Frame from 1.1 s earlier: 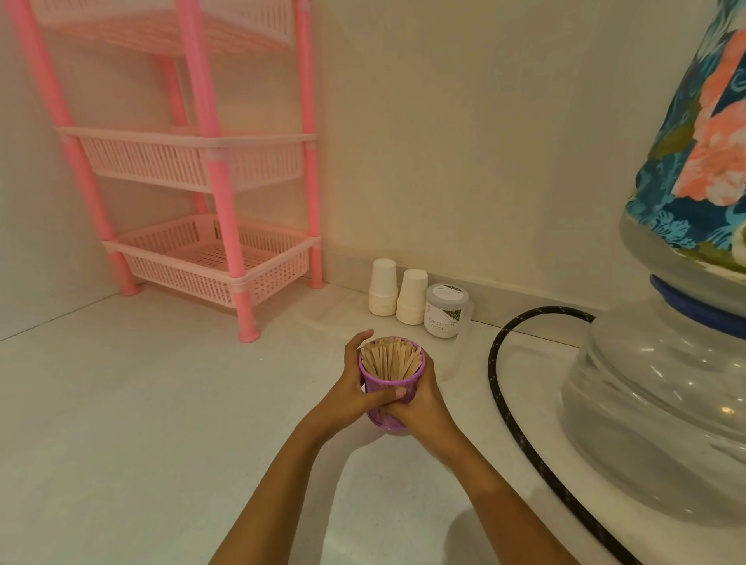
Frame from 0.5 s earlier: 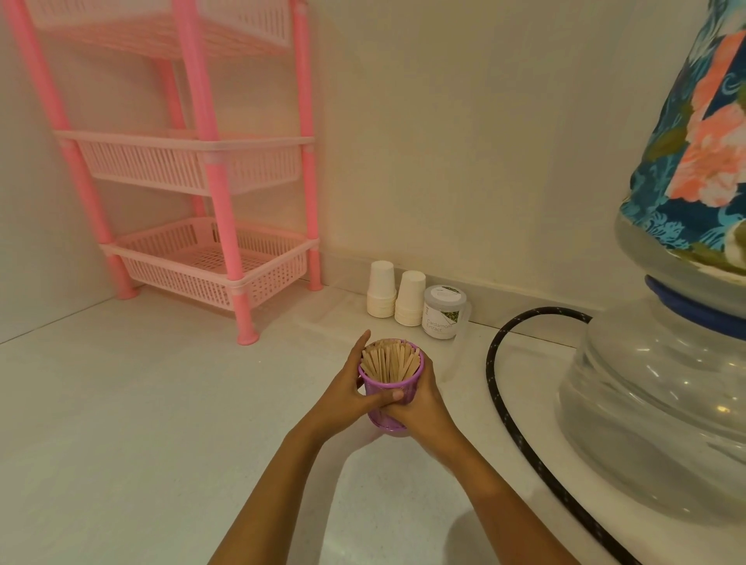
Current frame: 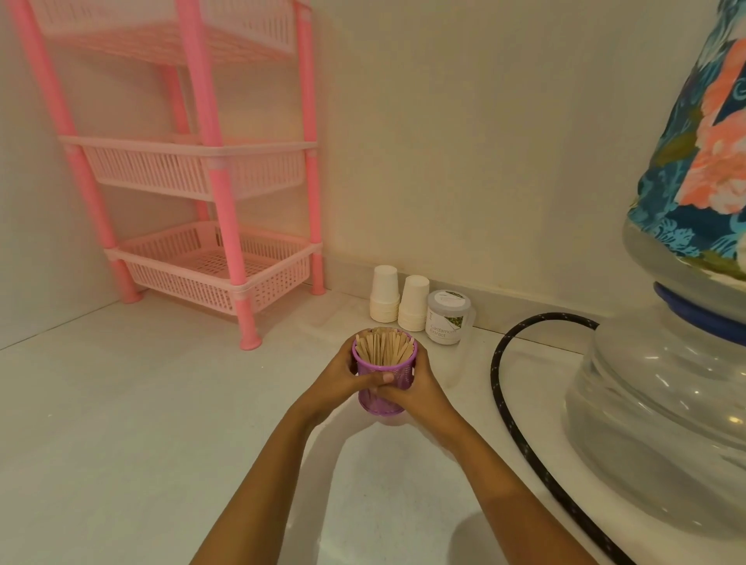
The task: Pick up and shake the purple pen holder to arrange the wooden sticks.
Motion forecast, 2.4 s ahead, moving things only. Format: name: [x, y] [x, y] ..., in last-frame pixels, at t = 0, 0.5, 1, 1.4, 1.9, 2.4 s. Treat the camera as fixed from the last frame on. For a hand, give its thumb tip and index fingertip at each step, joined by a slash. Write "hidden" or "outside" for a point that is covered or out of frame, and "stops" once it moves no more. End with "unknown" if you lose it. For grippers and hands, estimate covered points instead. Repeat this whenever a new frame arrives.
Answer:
purple pen holder with wooden sticks: [385, 372] [383, 353] [362, 310] [346, 301] [338, 313] [337, 315]
left hand: [395, 379]/[379, 334] [383, 354]/[380, 321] [362, 314]/[355, 285] [347, 305]/[341, 282] [336, 317]/[333, 296] [338, 316]/[313, 293]
right hand: [368, 387]/[397, 335] [368, 356]/[390, 319] [352, 316]/[367, 284] [336, 304]/[352, 279] [329, 318]/[342, 294] [341, 318]/[359, 305]

